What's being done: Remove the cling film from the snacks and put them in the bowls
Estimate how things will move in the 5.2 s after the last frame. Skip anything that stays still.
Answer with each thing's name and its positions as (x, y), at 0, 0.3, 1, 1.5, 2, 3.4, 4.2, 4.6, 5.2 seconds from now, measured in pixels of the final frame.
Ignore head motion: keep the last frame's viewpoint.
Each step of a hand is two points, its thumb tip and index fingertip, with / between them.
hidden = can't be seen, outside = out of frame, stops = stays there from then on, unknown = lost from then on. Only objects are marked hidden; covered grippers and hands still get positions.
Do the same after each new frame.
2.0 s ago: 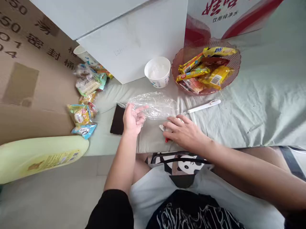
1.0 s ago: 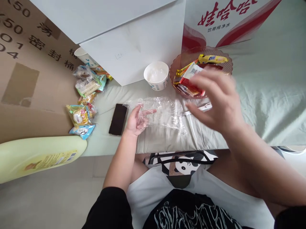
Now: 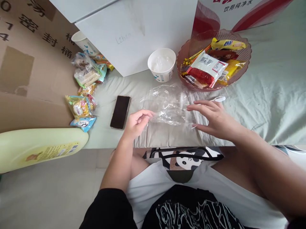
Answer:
clear cling film sheet: (166, 107) (169, 114) (180, 114) (171, 116) (173, 117) (173, 114) (173, 119) (172, 125) (175, 112)
left hand: (151, 116)/(153, 118) (148, 118)/(149, 124) (147, 123)/(149, 127) (142, 114)/(142, 118) (150, 118)/(146, 119) (168, 112)/(171, 110) (156, 106)/(161, 115) (164, 119)/(157, 102) (166, 114)/(165, 112)
right hand: (192, 122)/(187, 111) (191, 126)/(189, 120) (207, 110)/(205, 120) (196, 108)/(198, 116) (194, 113)/(193, 102) (174, 115)/(177, 113) (189, 111)/(187, 111) (177, 120)/(178, 102) (179, 114)/(182, 116)

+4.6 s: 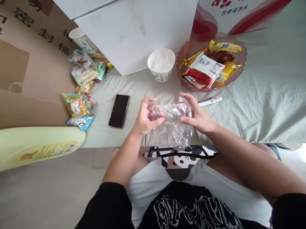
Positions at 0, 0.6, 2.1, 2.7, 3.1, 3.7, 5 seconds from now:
clear cling film sheet: (171, 123) (175, 112) hidden hidden hidden hidden hidden
white-handled knife: (207, 102) (207, 102) (207, 102) (207, 102) (198, 106) (188, 102) hidden
blue and yellow snack bundle: (78, 104) (78, 104) (78, 104) (76, 102) (109, 103) (164, 104) (169, 109)
clear cling film sheet: (78, 104) (78, 104) (78, 104) (76, 102) (108, 103) (166, 105) (175, 108)
left hand: (164, 118)/(157, 101) (166, 113)/(165, 112) unknown
right hand: (176, 119)/(177, 102) (178, 113)/(181, 115) (189, 107)/(186, 106) (180, 112)/(181, 109) (204, 108)/(196, 103) (192, 107)/(185, 104) (201, 104)/(197, 109)

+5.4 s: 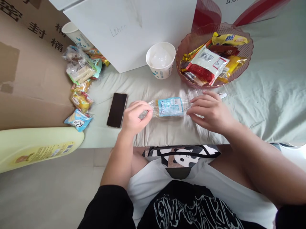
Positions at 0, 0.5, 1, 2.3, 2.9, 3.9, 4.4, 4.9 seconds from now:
blue and yellow snack bundle: (170, 107) (172, 111) (169, 111) (190, 103) (195, 44) stops
clear cling film sheet: (172, 107) (167, 121) (170, 128) (153, 124) (151, 134) (171, 110) (172, 112) (171, 125)
left hand: (151, 112)/(152, 115) (157, 142)/(159, 144) (160, 122)/(158, 114) (145, 104)/(143, 108) (150, 107)/(148, 112) (144, 100)/(141, 100) (149, 109)/(147, 107) (142, 105)/(143, 112)
right hand: (190, 113)/(187, 113) (188, 122)/(190, 123) (180, 118)/(174, 111) (185, 112)/(183, 95) (196, 84)/(193, 63) (202, 95)/(207, 97) (200, 104)/(200, 101) (211, 101)/(204, 116)

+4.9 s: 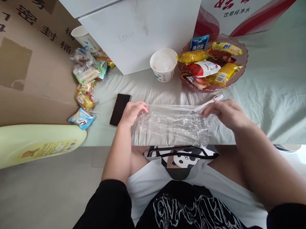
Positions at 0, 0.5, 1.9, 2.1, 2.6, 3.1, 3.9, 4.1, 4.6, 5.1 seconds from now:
clear cling film sheet: (173, 123) (167, 131) (175, 114) (175, 111) (174, 111) (178, 112) hidden hidden hidden hidden
light blue and red snack bundle: (82, 118) (82, 118) (82, 118) (82, 118) (82, 118) (82, 118) (82, 118) (82, 118) (73, 120) (75, 116)
clear cling film sheet: (82, 118) (82, 118) (82, 118) (82, 118) (82, 118) (82, 118) (82, 118) (82, 118) (73, 120) (75, 116)
left hand: (145, 105)/(146, 112) (162, 127)/(161, 121) (163, 110)/(156, 98) (167, 113)/(164, 104) (165, 110)/(162, 108) (176, 113)/(175, 108) (167, 74)/(171, 71) (165, 73)/(170, 71) (99, 115)/(93, 109) (81, 116)/(83, 115)
right hand: (210, 103)/(203, 117) (180, 136)/(176, 129) (182, 112)/(186, 101) (182, 110)/(188, 111) (186, 109)/(188, 107) (189, 115)/(184, 114) (188, 108)/(184, 112) (187, 109)/(184, 113) (184, 112)/(183, 115) (189, 110)/(189, 112)

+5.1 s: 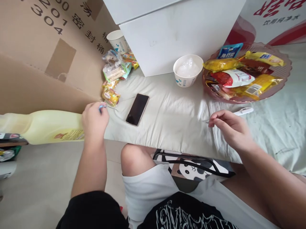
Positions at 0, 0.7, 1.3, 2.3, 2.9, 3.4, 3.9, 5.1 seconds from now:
white-handled knife: (240, 113) (211, 117) (238, 116) (247, 116) stops
light blue and red snack bundle: (101, 109) (198, 108) (182, 104) (198, 117) (184, 109) (193, 120) (197, 117) (196, 122)
clear cling film sheet: (101, 109) (199, 108) (184, 104) (197, 116) (198, 110) (199, 120) (205, 116) (195, 132)
left hand: (104, 110)/(106, 109) (192, 123)/(190, 103) (176, 110)/(173, 103) (190, 111)/(178, 111) (169, 112)/(172, 104) (180, 118)/(179, 121) (180, 120)/(173, 120) (185, 108)/(178, 116)
right hand: (211, 119)/(210, 121) (208, 118)/(203, 112) (221, 115)/(216, 113) (192, 129)/(189, 121) (214, 120)/(206, 110) (212, 121)/(206, 123) (228, 111)/(219, 113) (195, 133)/(198, 115)

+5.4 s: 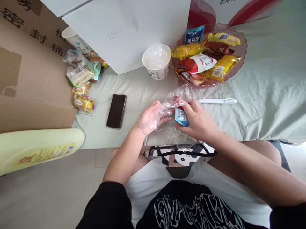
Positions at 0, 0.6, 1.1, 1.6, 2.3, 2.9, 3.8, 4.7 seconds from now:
light blue and red snack bundle: (181, 114) (191, 103) (216, 52) (211, 57) (211, 61) stops
clear cling film sheet: (168, 116) (166, 110) (175, 124) (168, 123) (165, 132) (172, 112) (168, 116) (183, 143)
left hand: (161, 102)/(156, 110) (148, 96)/(148, 101) (151, 96)/(147, 103) (153, 98)/(147, 104) (152, 99)/(157, 110) (132, 94)/(139, 100) (144, 128)/(136, 111) (151, 102)/(148, 109)
right hand: (176, 123)/(175, 103) (195, 102)/(188, 100) (220, 64)/(226, 44) (215, 66)/(217, 52) (176, 113)/(177, 113) (204, 89)/(205, 89) (202, 102)/(202, 90) (197, 117)/(182, 114)

